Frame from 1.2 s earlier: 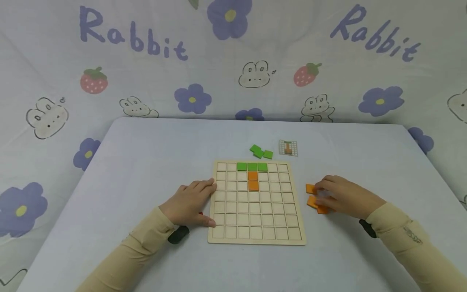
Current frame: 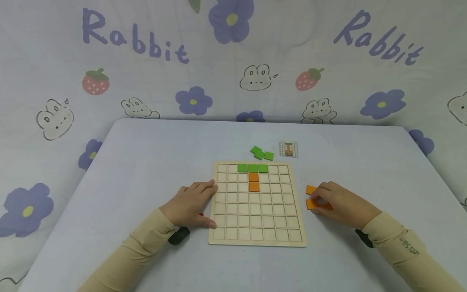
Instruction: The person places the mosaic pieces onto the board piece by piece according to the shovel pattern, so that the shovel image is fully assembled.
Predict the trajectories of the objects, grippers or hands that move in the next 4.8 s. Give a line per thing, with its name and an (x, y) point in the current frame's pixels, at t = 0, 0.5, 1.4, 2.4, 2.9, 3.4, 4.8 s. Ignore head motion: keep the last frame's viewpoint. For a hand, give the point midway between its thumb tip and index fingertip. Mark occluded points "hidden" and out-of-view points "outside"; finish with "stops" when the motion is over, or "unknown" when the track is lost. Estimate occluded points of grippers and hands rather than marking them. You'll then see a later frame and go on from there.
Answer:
orange square tile: (312, 204) (309, 197) (260, 195) (252, 194) stops
right hand: (310, 201) (307, 194) (263, 192) (255, 191) (257, 189) (279, 189) (327, 205)

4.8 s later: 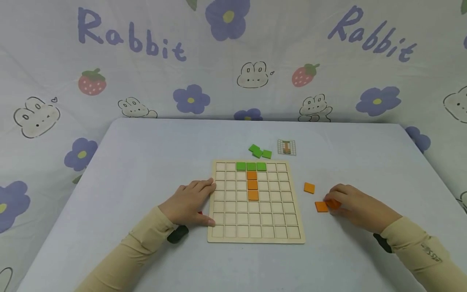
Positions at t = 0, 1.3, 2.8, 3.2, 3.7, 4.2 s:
orange square tile: (332, 204) (304, 188) (242, 206) stops
right hand: (325, 202) (298, 187) (242, 203) (242, 203) (242, 202) (248, 201)

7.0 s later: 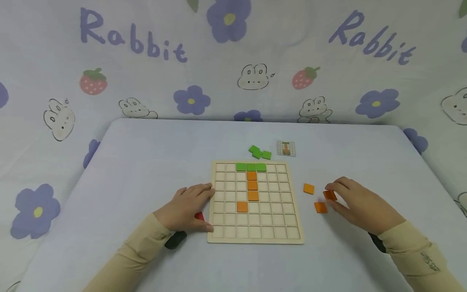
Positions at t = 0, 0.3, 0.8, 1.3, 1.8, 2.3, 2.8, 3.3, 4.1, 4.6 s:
orange square tile: (330, 195) (317, 189) (285, 185) (259, 196) (254, 204) stops
right hand: (321, 194) (310, 190) (283, 188) (259, 196) (253, 202) (255, 203) (255, 203) (258, 202) (293, 196) (309, 198)

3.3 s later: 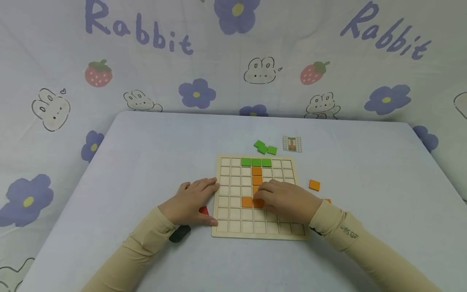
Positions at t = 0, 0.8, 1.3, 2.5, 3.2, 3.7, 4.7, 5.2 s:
orange square tile: (328, 201) (328, 201) (328, 201) (322, 206) (316, 199) (303, 197) (270, 200) (267, 205)
right hand: (262, 199) (298, 195) (313, 197) (316, 201) (311, 197) (298, 194) (269, 197) (265, 202)

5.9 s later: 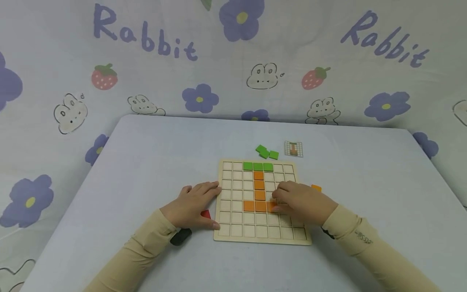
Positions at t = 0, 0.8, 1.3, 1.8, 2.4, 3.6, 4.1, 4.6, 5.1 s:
orange square tile: (317, 188) (316, 189) (316, 187) (316, 188) (306, 187) (278, 208) (264, 215) (262, 216) (262, 218)
right hand: (275, 200) (306, 186) (309, 185) (310, 184) (300, 184) (277, 205) (263, 209) (261, 211) (260, 213)

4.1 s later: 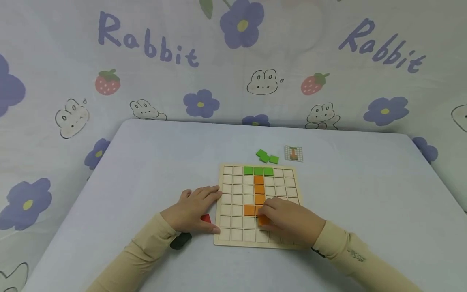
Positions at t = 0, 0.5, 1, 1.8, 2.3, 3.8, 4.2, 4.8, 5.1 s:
green square tile: (274, 160) (274, 160) (274, 160) (274, 160) (274, 160) (276, 159) (277, 160) (267, 172) (260, 187)
right hand: (262, 214) (260, 216) (260, 218) (267, 196) (275, 172) (272, 160) (275, 160) (265, 173) (259, 186)

